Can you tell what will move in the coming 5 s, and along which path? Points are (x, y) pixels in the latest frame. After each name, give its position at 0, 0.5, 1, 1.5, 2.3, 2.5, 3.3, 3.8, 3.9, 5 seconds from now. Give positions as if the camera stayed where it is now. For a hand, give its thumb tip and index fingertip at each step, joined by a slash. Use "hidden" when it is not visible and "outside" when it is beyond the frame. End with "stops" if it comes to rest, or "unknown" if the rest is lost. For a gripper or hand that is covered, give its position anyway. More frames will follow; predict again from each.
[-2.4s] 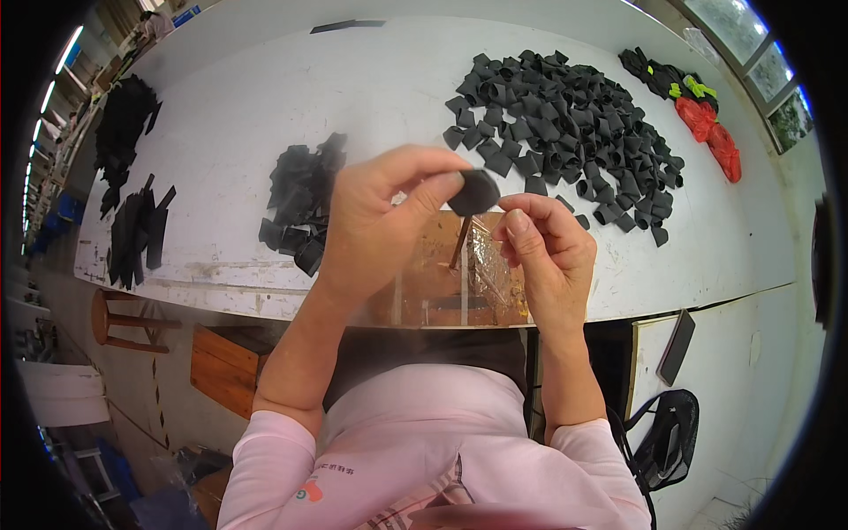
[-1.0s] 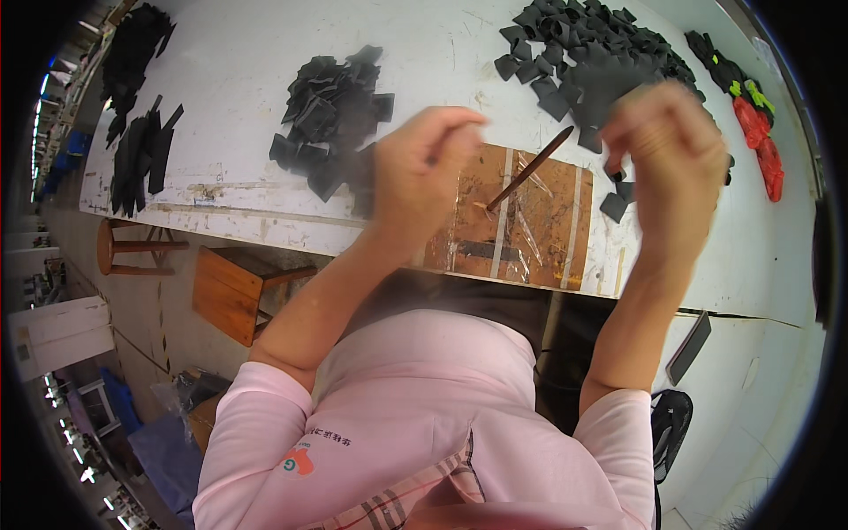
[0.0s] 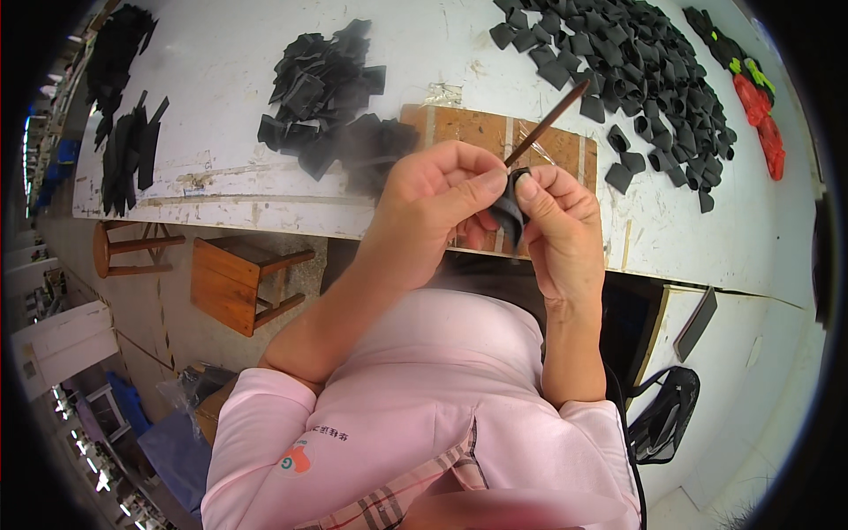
small black fabric sleeve: (510, 208) (506, 187) (501, 196) (560, 126) (559, 129) (552, 121) (539, 103) (538, 97) (548, 95) hidden
left hand: (497, 178)/(503, 175) (493, 196)/(493, 195) (483, 196)/(493, 171) (503, 102)/(540, 68) (538, 99)/(550, 55) (537, 95)/(542, 78) (521, 84)/(525, 73) (436, 115)/(436, 94) (413, 128)/(411, 105) (474, 186)/(476, 178)
right hand: (526, 178)/(517, 176) (515, 206)/(531, 188) (510, 190)/(508, 191) (607, 83)/(578, 124) (578, 118)/(586, 115) (526, 157)/(566, 115) (557, 127)/(571, 132) (583, 109)/(591, 113) (599, 101)/(597, 101) (498, 192)/(503, 185)

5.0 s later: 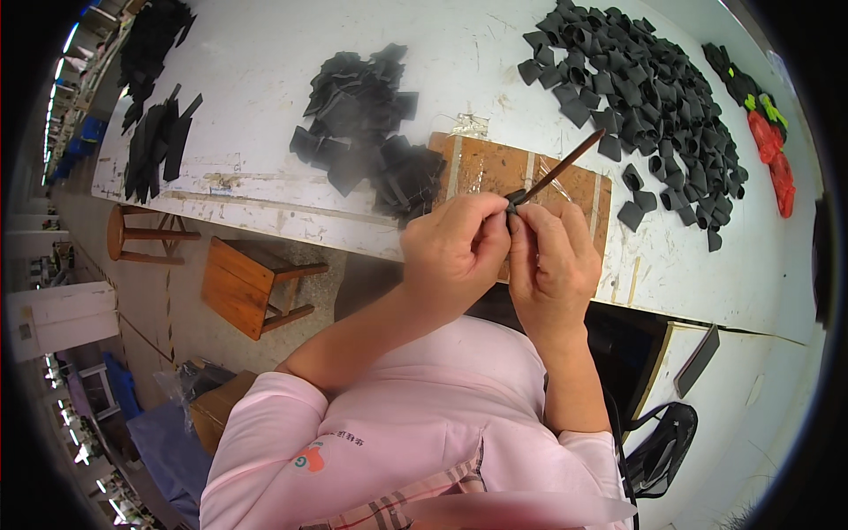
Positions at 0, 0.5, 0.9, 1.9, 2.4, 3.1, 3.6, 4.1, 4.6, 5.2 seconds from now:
small black fabric sleeve: (514, 204) (531, 215) (563, 164) (551, 129) (559, 148) (711, 59) hidden hidden hidden hidden
small black fabric sleeve: hidden hidden hidden hidden hidden hidden hidden (482, 216) (529, 237) (525, 220)
left hand: (497, 214)/(500, 206) (508, 208)/(511, 188) (533, 140)/(540, 127) (507, 98)/(523, 92) (553, 147)/(556, 129) (441, 194)/(436, 166) (384, 168)/(390, 164) (456, 193)/(462, 196) (501, 227)/(505, 222) (514, 226)/(512, 222)
right hand: (519, 222)/(524, 215) (561, 214)/(547, 222) (592, 136)/(576, 173) (579, 157)/(592, 149) (573, 178)/(582, 166) (699, 101)/(674, 101) (547, 226)/(539, 235) (498, 198)/(503, 187) (544, 209)/(532, 209) (528, 234)/(543, 220)

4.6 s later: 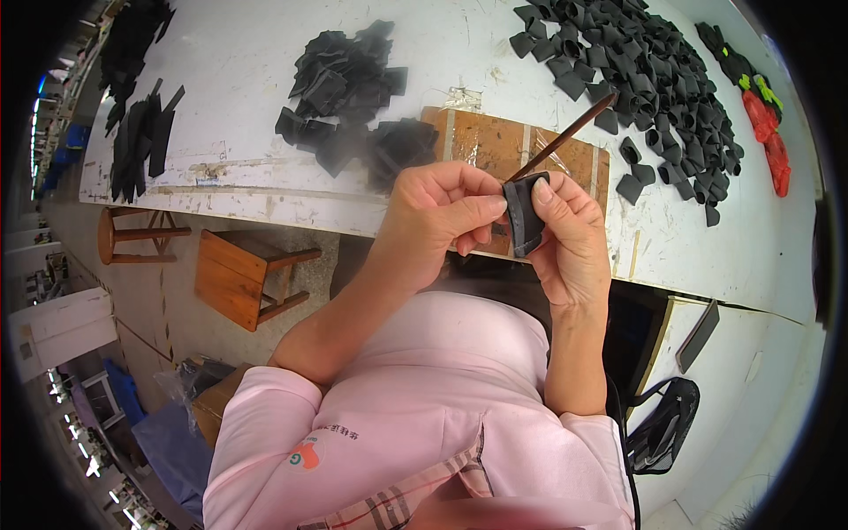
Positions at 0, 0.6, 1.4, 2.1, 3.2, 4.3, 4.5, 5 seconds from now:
small black fabric sleeve: (526, 212) (521, 195) (529, 200) (569, 141) (552, 118) (564, 114) (670, 31) hidden
left hand: (497, 202)/(501, 197) (510, 201)/(507, 197) (521, 206)/(522, 177) (523, 108)/(540, 103) (497, 84)/(514, 80) (531, 108)/(536, 99) (414, 151)/(412, 127) (386, 171)/(398, 162)
right hand: (541, 183)/(528, 184) (526, 209)/(541, 194) (545, 195)/(544, 194) (592, 110)/(572, 139) (565, 135)/(572, 131) (579, 126)/(587, 130) (690, 87)/(671, 83) (513, 207)/(502, 214)

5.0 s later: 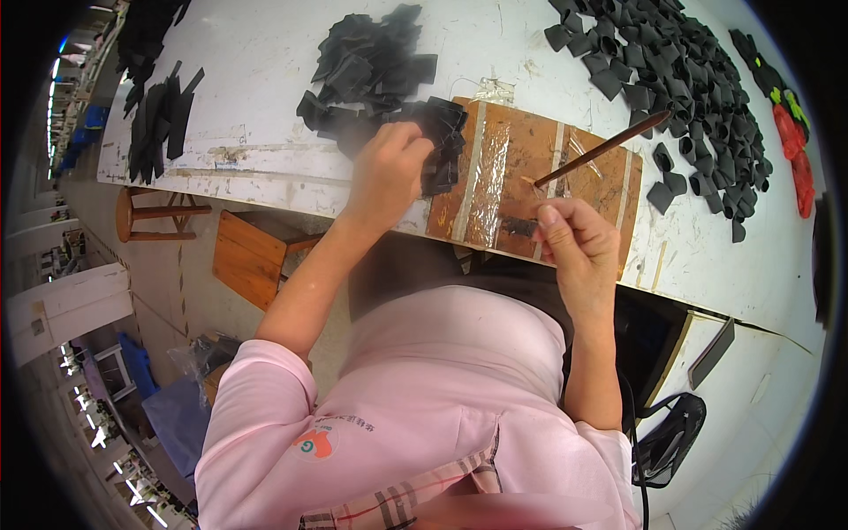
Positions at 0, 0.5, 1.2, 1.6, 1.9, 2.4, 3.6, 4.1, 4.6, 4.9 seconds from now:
small black fabric sleeve: hidden (514, 182) (515, 192) (540, 196) (567, 199) (604, 123) (605, 96) (627, 122) (597, 115) (587, 115)
left hand: (414, 159)/(426, 150) (479, 182)/(478, 156) (509, 191)/(507, 189) (527, 186)/(525, 172) (541, 191)/(542, 180) (570, 92)/(582, 82) (553, 68)/(568, 46) (599, 106)/(604, 92) (557, 88)/(568, 77) (551, 91)/(563, 84)
right hand: (545, 207)/(533, 213) (521, 166)/(510, 167) (522, 205)/(532, 200) (549, 202)/(556, 194) (595, 196)/(586, 210) (643, 105)/(620, 140) (624, 141)/(643, 123) (622, 150)/(628, 133) (604, 146)/(619, 140) (602, 133)/(614, 131)

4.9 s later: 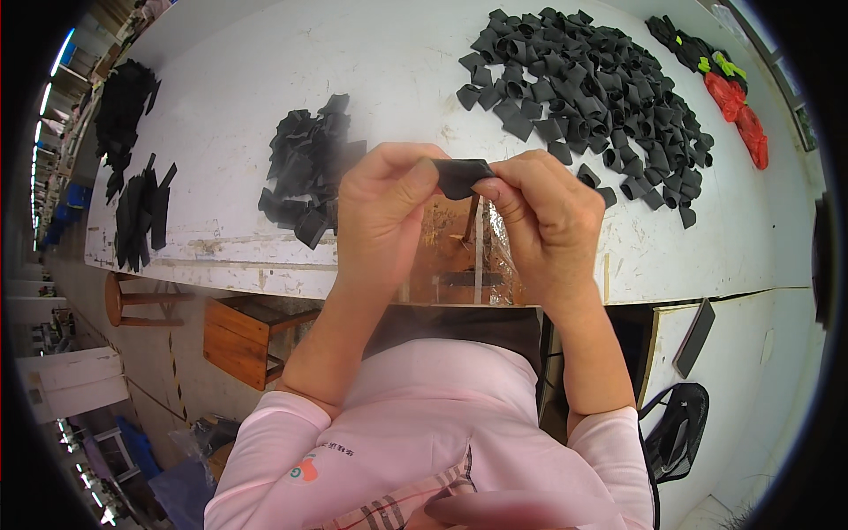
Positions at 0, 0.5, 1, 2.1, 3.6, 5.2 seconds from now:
small black fabric sleeve: (461, 176) (509, 136) hidden hidden hidden hidden
small black fabric sleeve: hidden hidden hidden (417, 245) (483, 182) (478, 164)
left hand: (425, 168)/(437, 157) (400, 181)/(401, 174) (372, 243)/(373, 234) (397, 244)/(399, 242) (455, 175)/(461, 164) (424, 174)/(426, 159)
right hand: (479, 186)/(489, 181) (548, 128)/(535, 128) (466, 251)/(457, 262) (412, 222)/(403, 227) (499, 150)/(495, 185) (515, 157)/(513, 161)

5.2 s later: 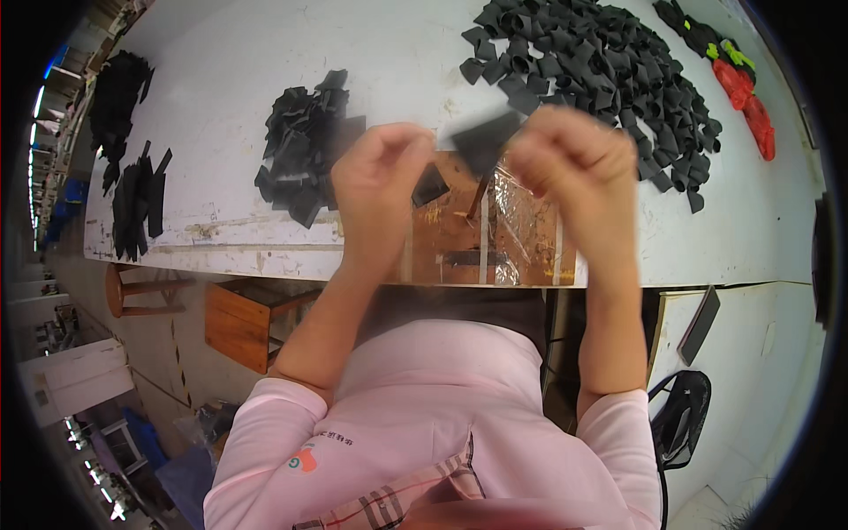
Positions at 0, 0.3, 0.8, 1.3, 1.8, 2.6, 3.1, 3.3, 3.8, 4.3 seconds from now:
small black fabric sleeve: (428, 185) (441, 209) (466, 254) (467, 239) (468, 233) (491, 168) (465, 140) (465, 147) (502, 142) hidden
left hand: (426, 153)/(428, 137) (433, 194)/(430, 178) (441, 227)/(453, 234) (454, 246)/(455, 243) (449, 239)/(449, 219) (459, 161)/(467, 134) (437, 130)/(447, 117) (419, 138)/(434, 123) (490, 140)/(497, 131) (380, 220)/(370, 205)
right hand: (524, 135)/(522, 139) (523, 195)/(509, 200) (486, 231)/(483, 222) (485, 235)/(498, 218) (478, 233)/(481, 227) (504, 141)/(496, 167) (478, 178)/(500, 151) (501, 166)/(512, 158) (516, 168)/(525, 164) (508, 206)/(498, 212)

